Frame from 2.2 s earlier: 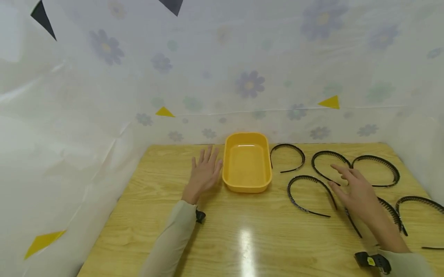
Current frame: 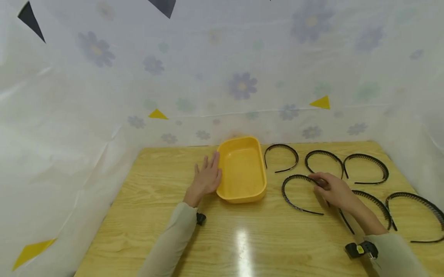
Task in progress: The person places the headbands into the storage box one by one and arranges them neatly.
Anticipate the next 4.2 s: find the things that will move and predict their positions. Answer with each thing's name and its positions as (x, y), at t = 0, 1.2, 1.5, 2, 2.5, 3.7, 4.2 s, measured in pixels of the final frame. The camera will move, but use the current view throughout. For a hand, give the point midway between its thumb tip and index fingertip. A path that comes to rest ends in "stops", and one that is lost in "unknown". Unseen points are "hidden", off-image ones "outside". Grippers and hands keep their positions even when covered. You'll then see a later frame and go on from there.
yellow plastic storage box: (241, 170) (245, 184) stops
black toothed headband: (305, 193) (304, 200) (305, 198) (303, 197) (306, 193) (294, 168) (278, 159)
left hand: (222, 159) (223, 169) (223, 169) unknown
right hand: (313, 183) (316, 191) (318, 191) (316, 189) (321, 185) (312, 164) (295, 155)

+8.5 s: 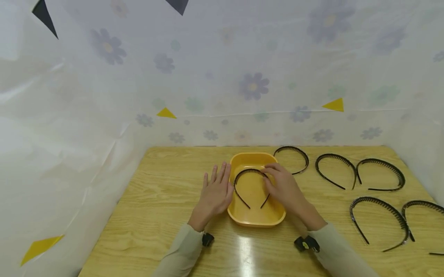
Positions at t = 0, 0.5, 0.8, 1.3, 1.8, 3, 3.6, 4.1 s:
right hand: (264, 175) (284, 164) (293, 159) (302, 161) (302, 164) (304, 165) (308, 163) (315, 161)

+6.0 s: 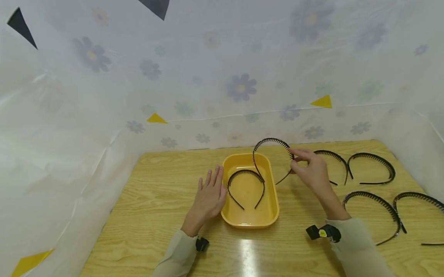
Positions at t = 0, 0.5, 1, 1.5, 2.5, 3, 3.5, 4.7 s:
black toothed headband: (273, 158) (266, 164) (258, 170) (251, 175) (246, 180) (244, 183) stops
right hand: (293, 156) (285, 160) (277, 164) (270, 169) (261, 172) (260, 174) (259, 173) (259, 178)

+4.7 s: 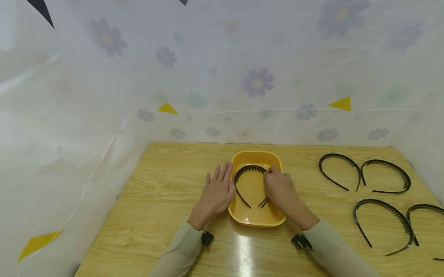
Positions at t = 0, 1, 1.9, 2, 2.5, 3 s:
right hand: (268, 177) (269, 179) (275, 170) (278, 171) (292, 174) (318, 168)

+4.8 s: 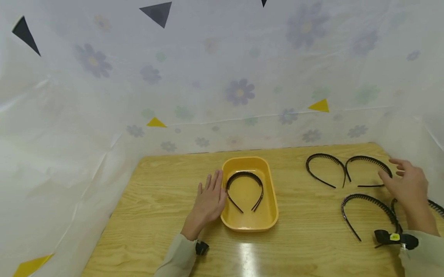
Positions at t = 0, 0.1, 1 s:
right hand: (390, 164) (391, 166) (389, 178)

